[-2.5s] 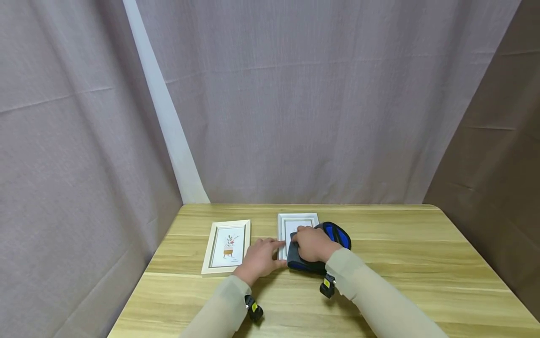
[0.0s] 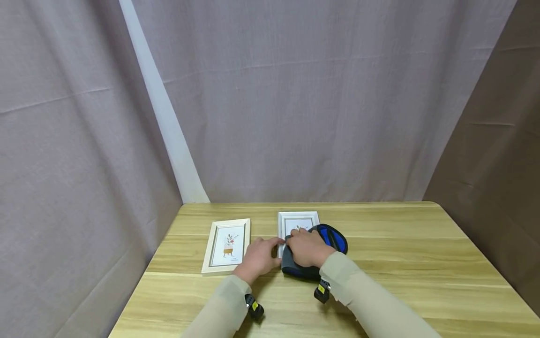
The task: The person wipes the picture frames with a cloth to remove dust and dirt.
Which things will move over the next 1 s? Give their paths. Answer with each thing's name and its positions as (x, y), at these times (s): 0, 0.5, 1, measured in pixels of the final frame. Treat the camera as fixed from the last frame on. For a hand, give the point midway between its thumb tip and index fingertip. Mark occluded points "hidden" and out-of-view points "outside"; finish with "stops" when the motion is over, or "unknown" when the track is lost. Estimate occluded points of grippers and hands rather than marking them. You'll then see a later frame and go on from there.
gray and blue cleaning cloth: (315, 253) (313, 243) (311, 234)
right hand: (299, 248) (298, 242) (297, 234)

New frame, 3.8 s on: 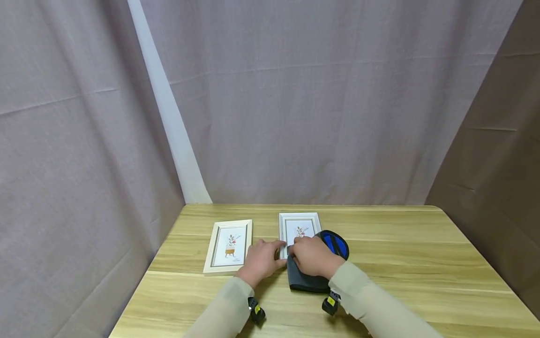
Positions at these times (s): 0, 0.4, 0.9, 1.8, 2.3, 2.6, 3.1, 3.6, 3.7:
gray and blue cleaning cloth: (318, 261) (319, 261) (327, 263) (340, 264) (341, 262) (338, 257) (334, 244) stops
right hand: (301, 257) (302, 257) (311, 257) (324, 255) (324, 252) (323, 248) (320, 235) stops

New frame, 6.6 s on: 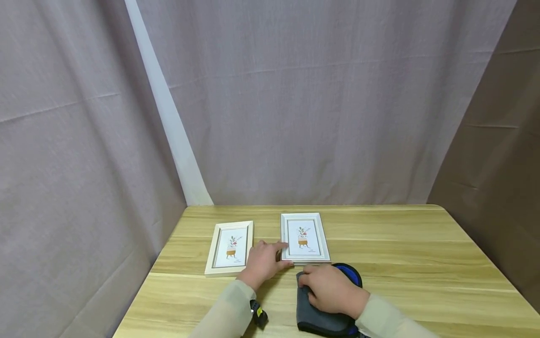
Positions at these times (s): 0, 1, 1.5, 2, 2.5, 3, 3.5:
gray and blue cleaning cloth: (329, 300) (320, 306) stops
left hand: (300, 253) (301, 251) (301, 251) (300, 256) (309, 268) (321, 281) (320, 285)
right hand: (312, 290) (302, 295) (301, 293) (308, 278) (330, 247) (331, 239) (331, 239)

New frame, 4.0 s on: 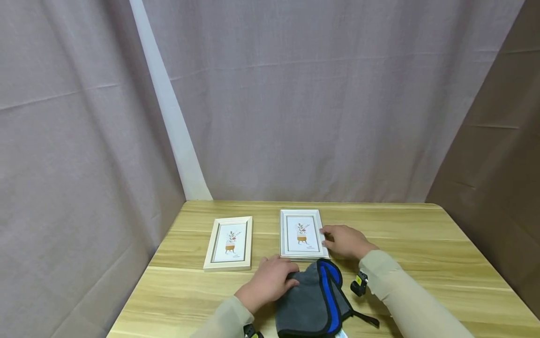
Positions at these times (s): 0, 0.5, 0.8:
gray and blue cleaning cloth: (312, 300) (285, 281) (283, 277)
left hand: (307, 279) (283, 260) (282, 252)

